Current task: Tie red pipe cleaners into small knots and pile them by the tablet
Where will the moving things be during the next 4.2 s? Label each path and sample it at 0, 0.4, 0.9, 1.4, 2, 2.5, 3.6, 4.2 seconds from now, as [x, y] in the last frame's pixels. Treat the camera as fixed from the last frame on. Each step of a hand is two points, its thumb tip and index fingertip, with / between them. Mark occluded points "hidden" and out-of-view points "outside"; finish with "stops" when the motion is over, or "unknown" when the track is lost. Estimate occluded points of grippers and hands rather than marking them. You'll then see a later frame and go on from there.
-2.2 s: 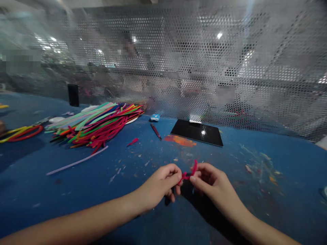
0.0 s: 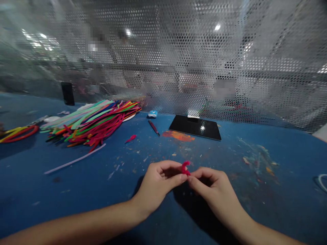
small knotted red pipe cleaner: [185, 170] [194, 187] [188, 183] [187, 180] [184, 186] [184, 185] [184, 177] [186, 174]
left hand: [188, 177]/[186, 171] [184, 182]/[195, 179] [190, 180]/[189, 178] [184, 173]/[182, 175] [175, 197]/[184, 195] [176, 197]/[185, 195] [185, 179]/[183, 183] [185, 169]/[185, 174]
right hand: [187, 177]/[188, 187] [188, 182]/[193, 195] [189, 183]/[188, 191] [190, 168]/[183, 183] [186, 188]/[184, 190] [183, 188]/[185, 195] [186, 180]/[187, 191] [188, 175]/[191, 187]

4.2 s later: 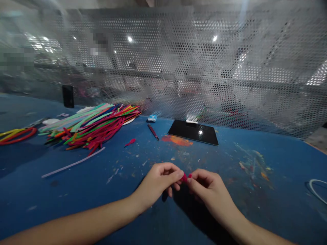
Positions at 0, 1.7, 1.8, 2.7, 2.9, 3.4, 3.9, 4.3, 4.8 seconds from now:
small knotted red pipe cleaner: [185, 178] hidden hidden [144, 140] [140, 138] [168, 160] [173, 161] stops
small knotted red pipe cleaner: [131, 142] [131, 142] [131, 142] [131, 142] [128, 143] [153, 148] [155, 144] stops
left hand: [185, 173]/[184, 177] [174, 185]/[172, 186] [170, 171]/[169, 177] [93, 170]/[99, 174] [123, 143]/[128, 142] [151, 148]/[151, 148] [172, 158]/[172, 162] [167, 161]/[174, 164] [172, 158]/[171, 167]

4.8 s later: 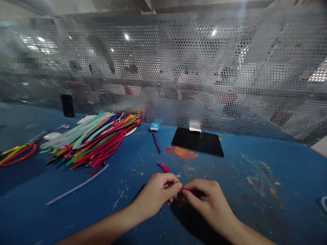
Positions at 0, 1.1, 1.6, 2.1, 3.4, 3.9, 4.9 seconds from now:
small knotted red pipe cleaner: [182, 190] [178, 184] [162, 179] [147, 158] stops
small knotted red pipe cleaner: [164, 167] [160, 172] [137, 151] stops
red pipe cleaner: hidden hidden hidden hidden [160, 173] [153, 176] [156, 171]
left hand: [182, 185]/[181, 193] [166, 173]/[167, 163] [127, 156]/[130, 154] unknown
right hand: [184, 192]/[182, 197] [182, 183]/[186, 194] [167, 177]/[169, 182] [154, 171]/[152, 161] [197, 126]/[198, 128] [150, 151]/[148, 147] [164, 152]/[164, 156]

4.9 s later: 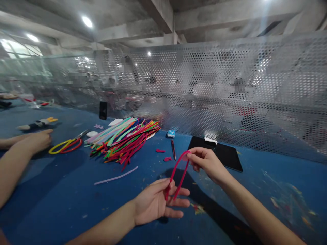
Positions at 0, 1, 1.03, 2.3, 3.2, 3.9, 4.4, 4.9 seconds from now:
red pipe cleaner: [180, 170] [177, 175] [177, 175] [182, 180] [187, 182] [187, 179] [187, 181] [200, 174]
left hand: [170, 179]/[173, 189] [175, 185]/[176, 188] [175, 185]/[175, 189] [180, 193]/[176, 209] [186, 202]/[188, 208] [178, 187]/[179, 194] [177, 197]/[169, 212] [173, 193]/[169, 206]
right hand: [187, 155]/[186, 158] [181, 163]/[179, 163] [181, 163]/[179, 163] [188, 164]/[192, 169] [177, 189]/[175, 195] [183, 175]/[186, 180] [191, 167]/[195, 175] [177, 196]/[175, 192]

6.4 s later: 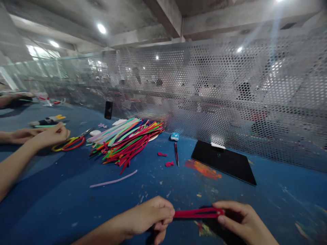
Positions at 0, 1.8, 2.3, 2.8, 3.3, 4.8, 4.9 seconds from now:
red pipe cleaner: [197, 214] [165, 161] [171, 162] [175, 168] [178, 170] [160, 185] [167, 192]
pink craft knife: [176, 154] hidden [198, 165] [199, 164] [201, 171] [277, 169] [241, 186]
left hand: [175, 214]/[163, 225] [163, 179]/[164, 185] [163, 179]/[164, 186] [165, 185]/[165, 193] [170, 200]/[170, 171] [154, 187]/[148, 207] [163, 193]/[159, 213]

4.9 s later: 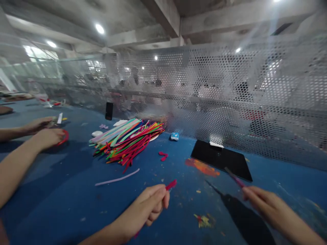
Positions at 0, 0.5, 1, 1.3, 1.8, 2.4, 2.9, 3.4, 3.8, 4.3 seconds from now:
red pipe cleaner: [169, 186] [187, 204] [206, 230] [192, 217] [197, 214] [200, 220] [199, 220] [196, 226] [200, 221] [197, 206]
cut length of red pipe cleaner: hidden hidden [164, 168] [145, 164] stops
pink craft knife: [237, 181] [230, 225] stops
left hand: [166, 187]/[163, 206] [186, 212]/[188, 226] [165, 176]/[165, 177] [196, 206]/[199, 211] [198, 220]/[200, 226] [199, 220]/[199, 229] [201, 227]/[204, 229] [201, 225]/[199, 228] [202, 226]/[202, 226] [198, 214]/[198, 208]
right hand: [245, 192]/[249, 205] [190, 203]/[191, 211] [212, 207]/[214, 220] [212, 197]/[209, 203] [206, 199]/[204, 192] [204, 222]/[196, 211] [212, 223]/[202, 217] [207, 227]/[200, 219] [211, 221]/[204, 214] [205, 219]/[197, 206]

